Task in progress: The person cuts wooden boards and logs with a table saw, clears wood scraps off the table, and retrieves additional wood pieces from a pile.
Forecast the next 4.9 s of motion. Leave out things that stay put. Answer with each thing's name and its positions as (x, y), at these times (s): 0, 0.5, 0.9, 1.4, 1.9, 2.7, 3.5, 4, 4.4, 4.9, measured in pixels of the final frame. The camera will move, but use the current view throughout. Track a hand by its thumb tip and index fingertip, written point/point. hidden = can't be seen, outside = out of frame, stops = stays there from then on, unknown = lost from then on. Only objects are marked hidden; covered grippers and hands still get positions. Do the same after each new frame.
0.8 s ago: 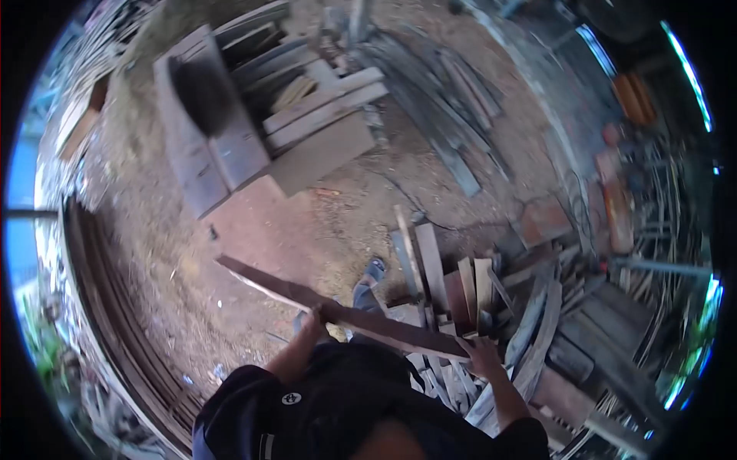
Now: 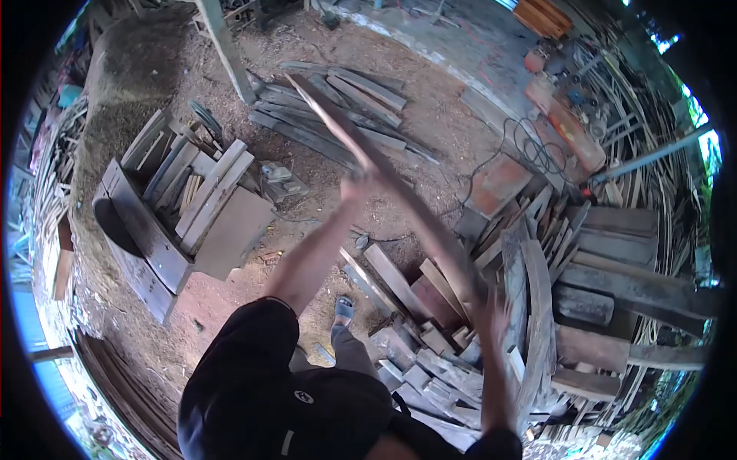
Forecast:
reddish-brown tapered wooden plank: (389, 182) (362, 119) (362, 119) hidden hidden hidden hidden hidden hidden hidden
long gray weathered plank: hidden hidden hidden (449, 432) (449, 432) (440, 437) outside outside outside (263, 417)
left hand: (368, 182)/(370, 181) (277, 345)/(271, 348) (244, 355)/(239, 349) (246, 360)/(243, 359) (252, 364)/(252, 364) (325, 421)/(322, 416) outside outside/(298, 459) (261, 453)/(255, 438) (208, 427)/(202, 409)
right hand: (479, 299)/(492, 282) (362, 336)/(369, 335) (382, 367)/(383, 366) (320, 422)/(328, 423) (319, 427)/(318, 426) (412, 421)/(411, 419) outside/(375, 452) outside/(356, 455) (347, 457)/(327, 446) (253, 407)/(255, 401)

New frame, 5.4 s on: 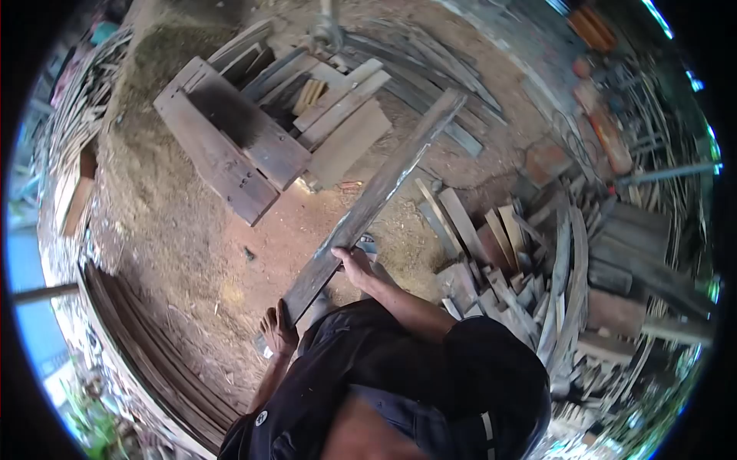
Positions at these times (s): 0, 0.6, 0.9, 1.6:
long gray weathered plank: (370, 205) (284, 194) (273, 189) (229, 152)
left hand: (290, 322)/(279, 300) (293, 336)/(276, 318) (276, 328)/(265, 316) (220, 277)/(213, 279)
right hand: (334, 250)/(336, 250) (291, 246)/(293, 255) (335, 191)/(339, 183) (267, 100)/(261, 100)

